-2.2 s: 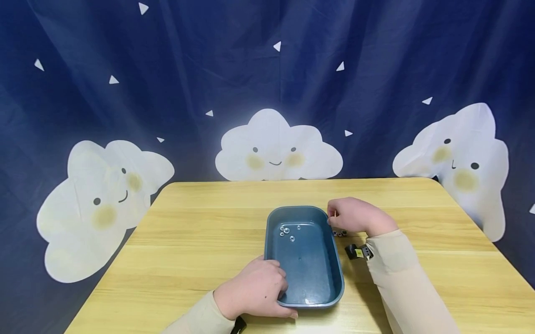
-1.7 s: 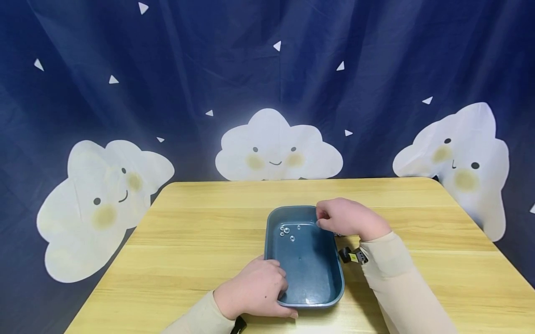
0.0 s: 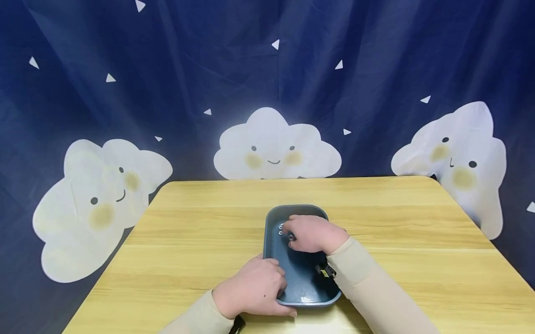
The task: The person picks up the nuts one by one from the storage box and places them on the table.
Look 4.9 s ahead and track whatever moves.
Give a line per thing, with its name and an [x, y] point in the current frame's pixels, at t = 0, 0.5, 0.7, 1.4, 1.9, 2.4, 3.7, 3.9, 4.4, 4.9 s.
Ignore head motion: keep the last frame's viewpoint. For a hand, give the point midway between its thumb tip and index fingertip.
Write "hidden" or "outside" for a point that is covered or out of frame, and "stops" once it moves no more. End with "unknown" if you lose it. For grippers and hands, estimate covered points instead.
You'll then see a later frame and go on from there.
small silver hex nut: [291, 238] [291, 238] [291, 238] [298, 247] hidden hidden hidden hidden hidden hidden
right hand: [286, 240] [288, 245] [289, 246] [298, 249] [301, 251] [300, 251] [311, 229] [315, 225] [331, 220] [339, 221]

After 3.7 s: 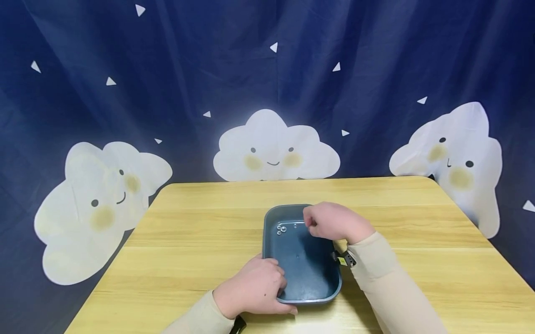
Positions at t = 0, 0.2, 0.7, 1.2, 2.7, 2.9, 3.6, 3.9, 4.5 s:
right hand: [311, 229] [315, 226] [330, 220] [338, 221] [336, 219] [331, 219] [316, 225] [320, 225] [305, 211]

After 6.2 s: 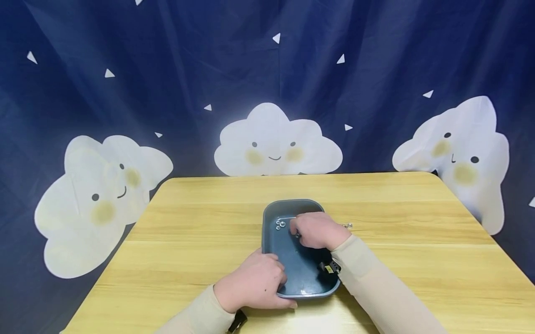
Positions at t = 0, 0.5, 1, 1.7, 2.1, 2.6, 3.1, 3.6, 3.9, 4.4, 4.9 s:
right hand: [297, 237] [300, 238] [302, 240] [302, 243] [301, 242] [311, 226] [331, 216] [335, 218] [334, 221] [333, 221] [332, 210]

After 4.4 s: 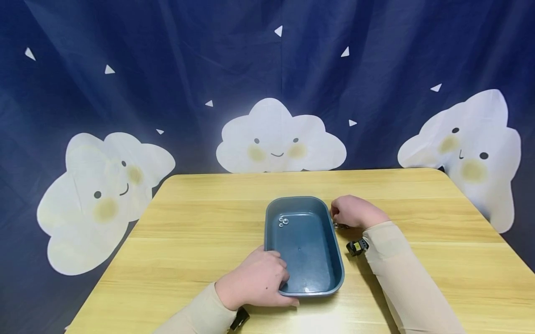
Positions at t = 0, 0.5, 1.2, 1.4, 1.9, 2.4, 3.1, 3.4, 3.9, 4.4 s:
large silver hex nut: [286, 221] [286, 221] [286, 221] [286, 221] [286, 221] [286, 221] [290, 227] [292, 230] [295, 234] [299, 241]
right hand: [336, 219] [335, 208] [317, 210] [311, 213] [293, 220] [286, 225] [286, 232] [285, 234] [293, 239] [301, 242]

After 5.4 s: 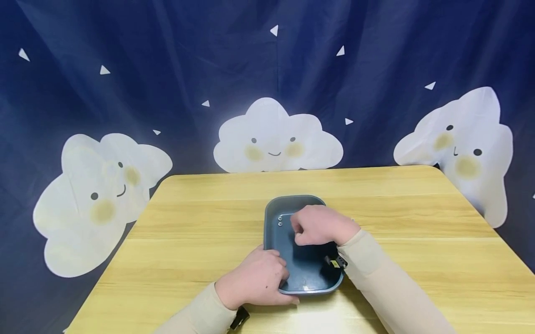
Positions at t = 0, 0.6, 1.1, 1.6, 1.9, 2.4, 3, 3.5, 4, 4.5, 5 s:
right hand: [299, 237] [306, 229] [312, 225] [323, 218] [325, 216] [336, 210] [341, 214] [339, 218] [337, 213] [330, 207] [315, 209]

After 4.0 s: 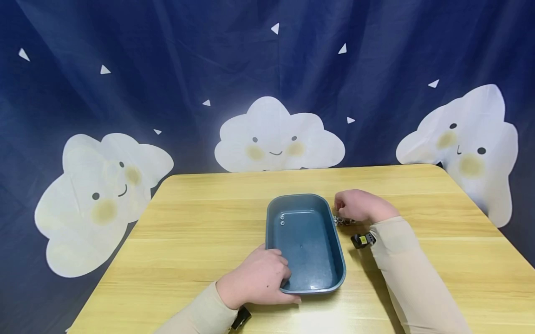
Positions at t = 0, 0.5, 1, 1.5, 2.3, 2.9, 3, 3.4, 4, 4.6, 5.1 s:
small silver hex nut: [283, 223] [283, 223] [283, 223] [283, 223] hidden hidden hidden hidden [291, 234] [292, 238] [294, 240]
right hand: [339, 212] [332, 206] [317, 209] [294, 219] [282, 233] [281, 234] [281, 236] [282, 236] [291, 238] [296, 239] [297, 242]

